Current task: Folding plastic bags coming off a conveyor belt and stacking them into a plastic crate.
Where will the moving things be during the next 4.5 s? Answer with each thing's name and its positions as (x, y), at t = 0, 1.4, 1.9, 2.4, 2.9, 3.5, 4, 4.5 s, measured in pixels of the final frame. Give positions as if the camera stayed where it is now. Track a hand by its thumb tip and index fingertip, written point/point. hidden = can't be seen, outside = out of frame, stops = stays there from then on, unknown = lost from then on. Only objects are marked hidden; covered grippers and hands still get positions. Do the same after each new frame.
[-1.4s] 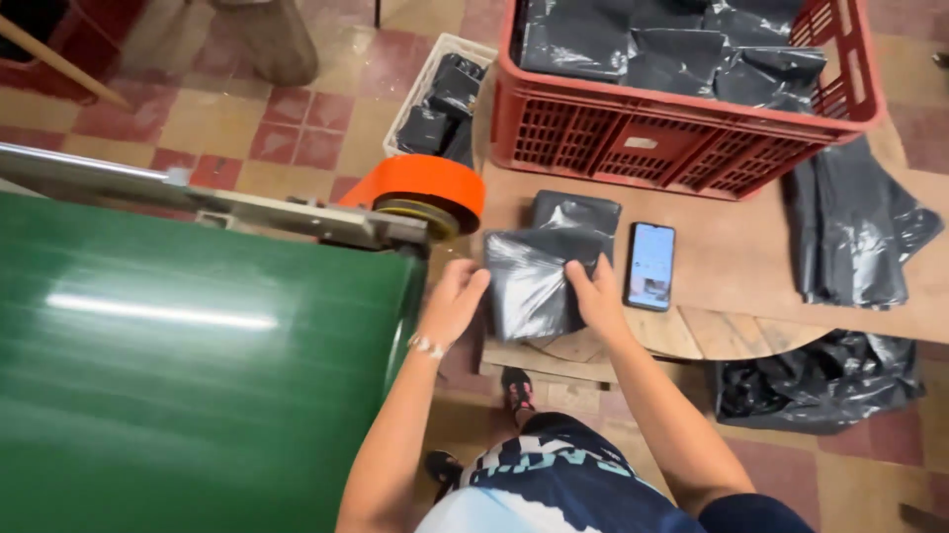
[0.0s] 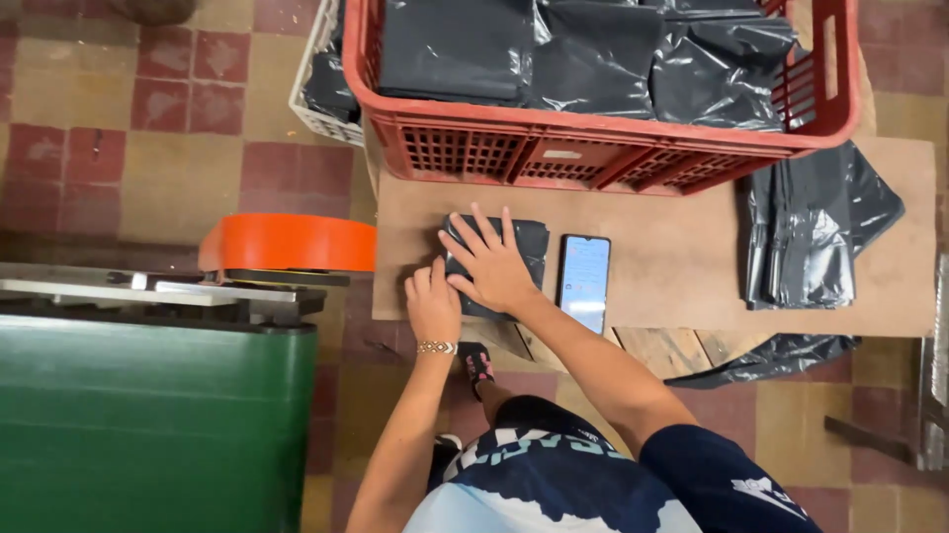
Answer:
left hand: (445, 282)/(440, 260) outside outside outside outside outside (99, 515)/outside (207, 526)/(213, 526)
right hand: (443, 281)/(439, 234) outside outside outside outside outside outside (230, 486)/(238, 457)

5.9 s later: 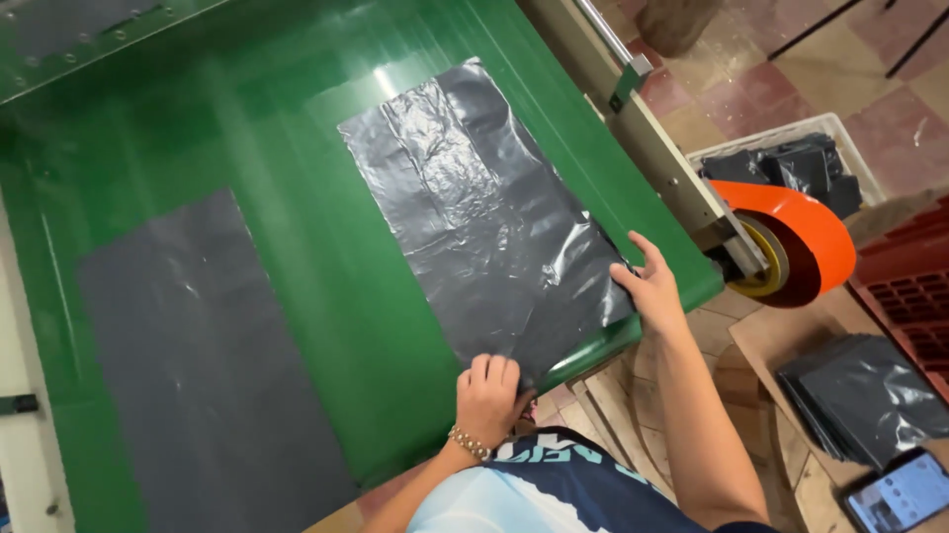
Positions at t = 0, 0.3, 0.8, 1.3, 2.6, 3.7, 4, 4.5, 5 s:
black plastic bag: (482, 222) (488, 240) (478, 210) (476, 198) (482, 219) (520, 232) stops
black plastic bag: (208, 370) (208, 370) (208, 370) (208, 370) (208, 370) (208, 370) (208, 370) (208, 370) (246, 356)
left hand: (536, 386)/(511, 370) (474, 393)/(485, 403) (393, 168)/(389, 163) (404, 153)/(392, 143) (497, 232)/(476, 198) (484, 217)/(470, 231) (487, 219)/(468, 223) (426, 419)/(389, 386) outside
right hand: (612, 265)/(628, 233) (635, 308)/(628, 310) (560, 96)/(544, 144) (507, 137)/(515, 114) (452, 234)/(449, 192) (549, 252)/(537, 249) (556, 248)/(539, 250) (456, 387)/(433, 349) (341, 514)/(314, 500)

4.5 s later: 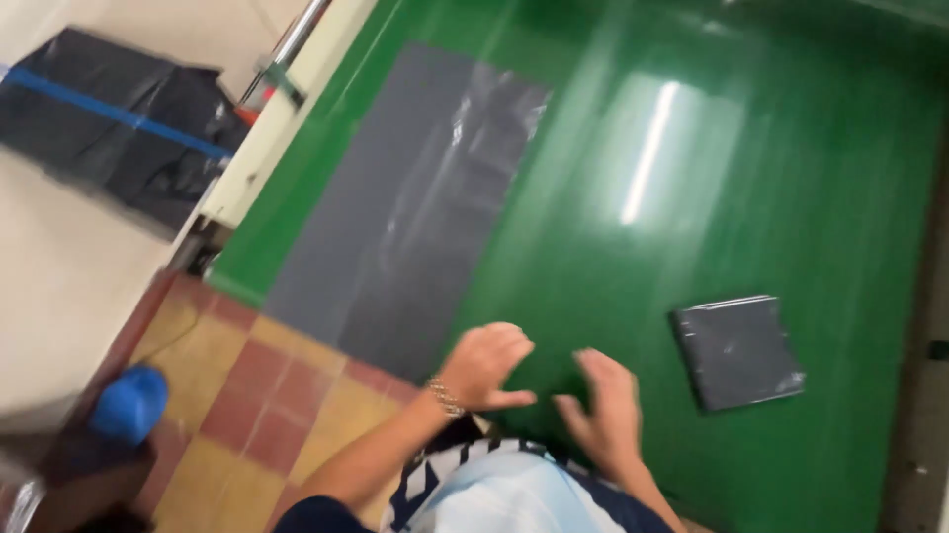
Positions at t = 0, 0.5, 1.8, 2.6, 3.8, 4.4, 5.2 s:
black plastic bag: (408, 207) (428, 205) (473, 175) (449, 188) (431, 231) (464, 227) (713, 348)
left hand: (534, 400)/(530, 347) (293, 316)/(309, 310) (418, 70)/(450, 112) (381, 134)/(375, 109) (390, 229)/(383, 231) (436, 179)/(418, 172) (740, 325)/(723, 311)
right hand: (563, 399)/(580, 357) (397, 380)/(394, 353) (511, 100)/(517, 89) (467, 201)/(459, 194) (378, 257)/(373, 234) (454, 226)/(452, 226) (762, 393)/(806, 397)

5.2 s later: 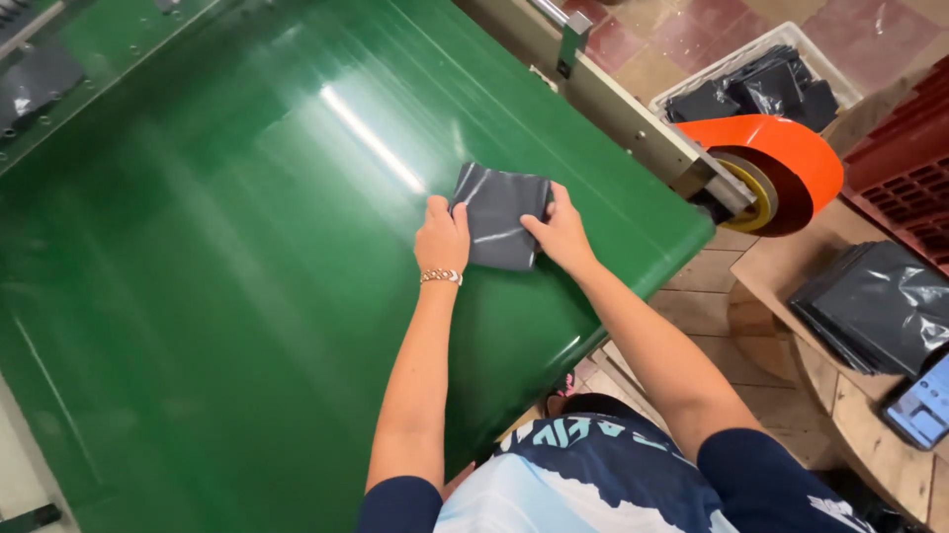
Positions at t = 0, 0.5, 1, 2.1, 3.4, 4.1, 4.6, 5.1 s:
stack of folded black plastic bags: (875, 308) (875, 308) (875, 308) (865, 300) outside outside outside hidden
black plastic bag: (500, 219) (504, 222) (661, 313) hidden hidden hidden hidden hidden
black plastic bag: (500, 215) (505, 218) (666, 310) hidden hidden hidden hidden hidden
left hand: (462, 205)/(447, 210) (481, 204)/(454, 198) (655, 297)/(669, 276) (861, 269)/(801, 250) outside outside outside (616, 350)/(613, 325)
right hand: (522, 218)/(542, 185) (525, 222)/(548, 184) (679, 309)/(692, 273) (921, 295)/(921, 316) outside outside outside (746, 291)/(730, 263)

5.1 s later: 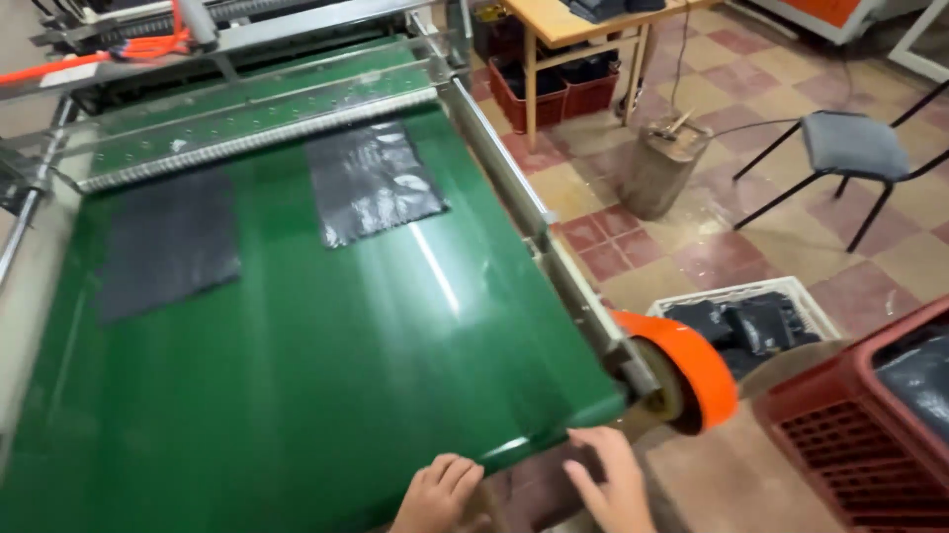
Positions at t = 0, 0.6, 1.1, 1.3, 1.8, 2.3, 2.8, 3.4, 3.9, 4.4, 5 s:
black plastic bag: (374, 181) (364, 307) (375, 337) (374, 333) (374, 325) (404, 324) (389, 308) (393, 341) (395, 341) (396, 337) (433, 339)
left hand: (483, 494)/(486, 467) (390, 515)/(387, 465) (385, 501)/(386, 481) (383, 488)/(376, 488) (321, 381)/(324, 377) (338, 289)/(336, 297) (360, 311)/(383, 318) (331, 362)/(338, 360) (405, 365)/(379, 332) (367, 411)/(361, 411) (399, 315)/(408, 337)
right hand: (575, 462)/(575, 434) (517, 382)/(549, 368) (525, 413)/(556, 417) (520, 416)/(550, 399) (512, 306)/(492, 334) (435, 266)/(457, 249) (434, 260)/(438, 246) (472, 353)/(464, 346) (376, 361)/(390, 316) (395, 408)/(379, 364) (457, 384)/(450, 383)

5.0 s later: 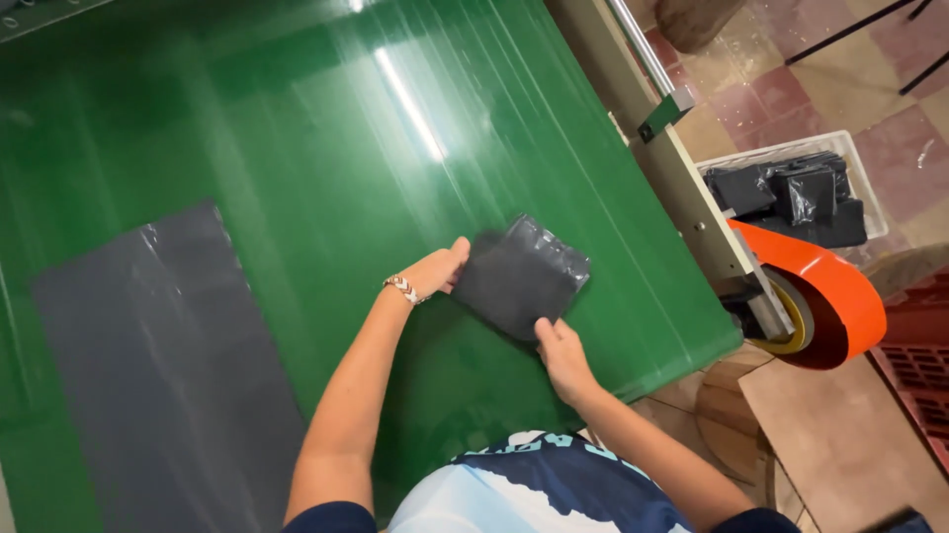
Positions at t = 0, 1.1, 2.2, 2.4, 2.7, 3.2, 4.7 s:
black plastic bag: (166, 378) (229, 398) (271, 314) (256, 312) (239, 348) (236, 344) (325, 363)
left hand: (469, 248)/(477, 270) outside (80, 291)/(50, 282) (75, 324)/(106, 332) outside/(89, 346) (131, 450)/(105, 436) (215, 453)/(212, 422)
right hand: (542, 323)/(530, 319) outside (217, 241)/(221, 210) (209, 240)/(216, 215) (188, 320)/(176, 318) (250, 377)/(233, 376) (313, 411)/(334, 375)

